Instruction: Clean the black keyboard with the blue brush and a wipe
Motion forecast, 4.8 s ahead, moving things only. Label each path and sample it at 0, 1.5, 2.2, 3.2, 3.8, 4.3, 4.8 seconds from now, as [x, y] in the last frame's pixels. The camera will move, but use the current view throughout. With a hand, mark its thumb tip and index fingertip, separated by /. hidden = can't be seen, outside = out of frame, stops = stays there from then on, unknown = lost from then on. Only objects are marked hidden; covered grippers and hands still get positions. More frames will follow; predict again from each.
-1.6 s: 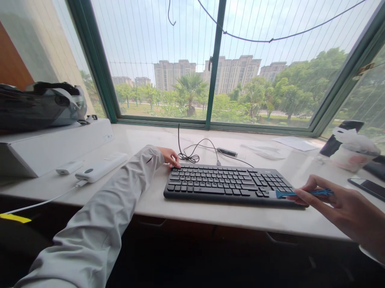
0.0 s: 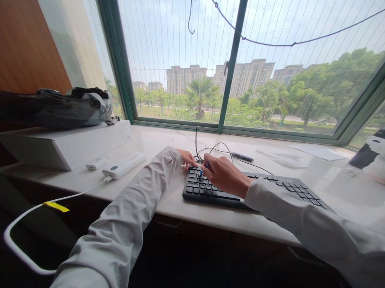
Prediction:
small blue brush: [205, 167] [209, 174] [213, 178] [220, 182] [210, 164] [213, 170] [214, 173]
right hand: [203, 167]/[204, 169] [208, 173]/[209, 175] [211, 177]/[211, 179] [216, 181]/[219, 183] [208, 165]/[209, 166] [211, 169]/[213, 171] [212, 172]/[214, 174]

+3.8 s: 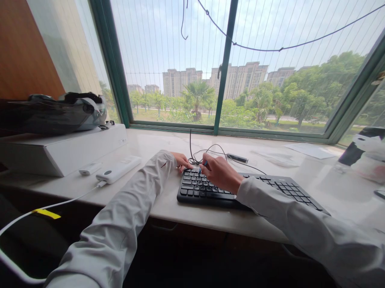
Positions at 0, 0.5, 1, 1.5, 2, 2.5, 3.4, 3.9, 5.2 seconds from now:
small blue brush: [204, 166] [206, 171] [208, 175] [211, 178] [214, 182] [215, 192] [210, 167] [211, 170] [217, 181]
right hand: [202, 166]/[203, 168] [204, 171]/[207, 173] [205, 174]/[208, 176] [208, 178]/[211, 180] [212, 181]/[215, 183] [212, 193]/[215, 196] [208, 166]/[210, 169] [209, 170]/[212, 172] [214, 180]/[217, 182]

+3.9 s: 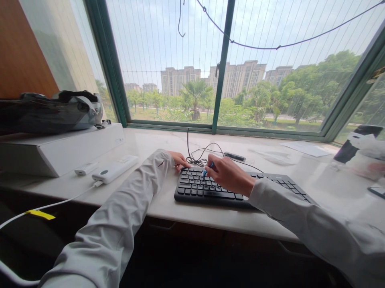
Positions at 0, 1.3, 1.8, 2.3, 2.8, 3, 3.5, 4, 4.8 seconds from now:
small blue brush: [208, 169] [214, 179] [218, 182] [223, 185] [217, 168] [213, 165] [213, 170] [217, 172] [219, 170]
right hand: [206, 169]/[209, 170] [211, 178]/[214, 181] [215, 182]/[218, 184] [220, 185]/[224, 188] [215, 168]/[216, 170] [211, 164]/[213, 167] [211, 169]/[213, 171] [216, 171]/[219, 173] [216, 170]/[220, 172]

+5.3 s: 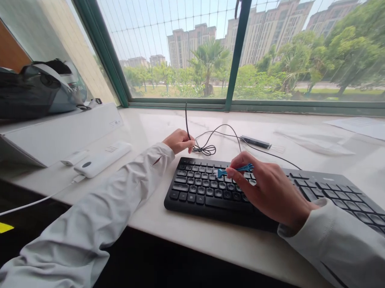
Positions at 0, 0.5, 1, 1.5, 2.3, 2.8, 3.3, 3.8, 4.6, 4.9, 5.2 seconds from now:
small blue brush: [235, 170] [233, 171] [232, 176] [235, 176] [238, 182] [241, 186] [240, 163] [233, 166] [235, 169] [237, 169] [240, 169]
left hand: [197, 143]/[190, 153] [195, 136]/[190, 145] [195, 137]/[189, 147] [198, 139]/[188, 151] [200, 146]/[188, 155] stops
right hand: [230, 171]/[231, 173] [229, 174]/[229, 177] [228, 177]/[231, 184] [230, 177]/[233, 184] [234, 179]/[238, 189] [235, 182]/[239, 195] [236, 163]/[237, 170] [229, 165]/[233, 171] [232, 167]/[234, 175] [234, 167]/[236, 175] [236, 166]/[240, 174]

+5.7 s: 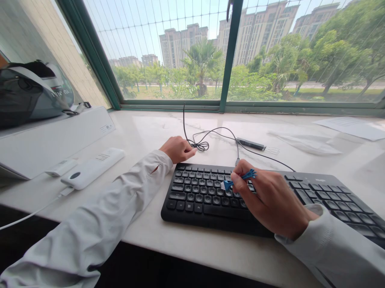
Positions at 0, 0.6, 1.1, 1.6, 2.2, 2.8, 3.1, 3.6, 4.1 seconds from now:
small blue brush: [238, 180] [241, 185] [244, 187] [243, 191] [243, 167] [240, 173] [242, 173] [243, 175] [245, 180]
right hand: [234, 177]/[238, 186] [236, 179]/[239, 189] [238, 181]/[241, 193] [239, 184]/[239, 199] [239, 164]/[240, 170] [236, 169]/[237, 175] [236, 168]/[239, 176] [238, 168]/[242, 178] [239, 169]/[240, 179]

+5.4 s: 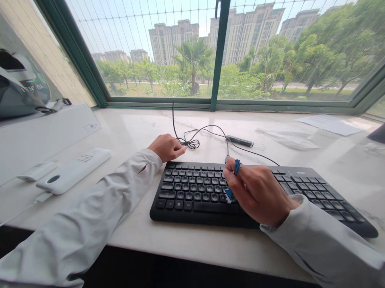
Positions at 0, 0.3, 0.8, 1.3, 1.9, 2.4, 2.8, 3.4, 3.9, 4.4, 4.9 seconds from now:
small blue brush: [233, 182] [233, 183] [249, 153] [234, 164] [234, 166] [233, 169] [236, 168] [237, 171] [239, 174] [238, 175] [239, 178]
right hand: [226, 172]/[226, 179] [226, 171]/[226, 180] [236, 152]/[245, 158] [227, 161]/[232, 166] [227, 163]/[233, 168] [226, 164]/[232, 171] [229, 163]/[235, 168] [228, 166]/[236, 172] [227, 167]/[234, 174] [228, 165]/[232, 174] [227, 167]/[231, 175]

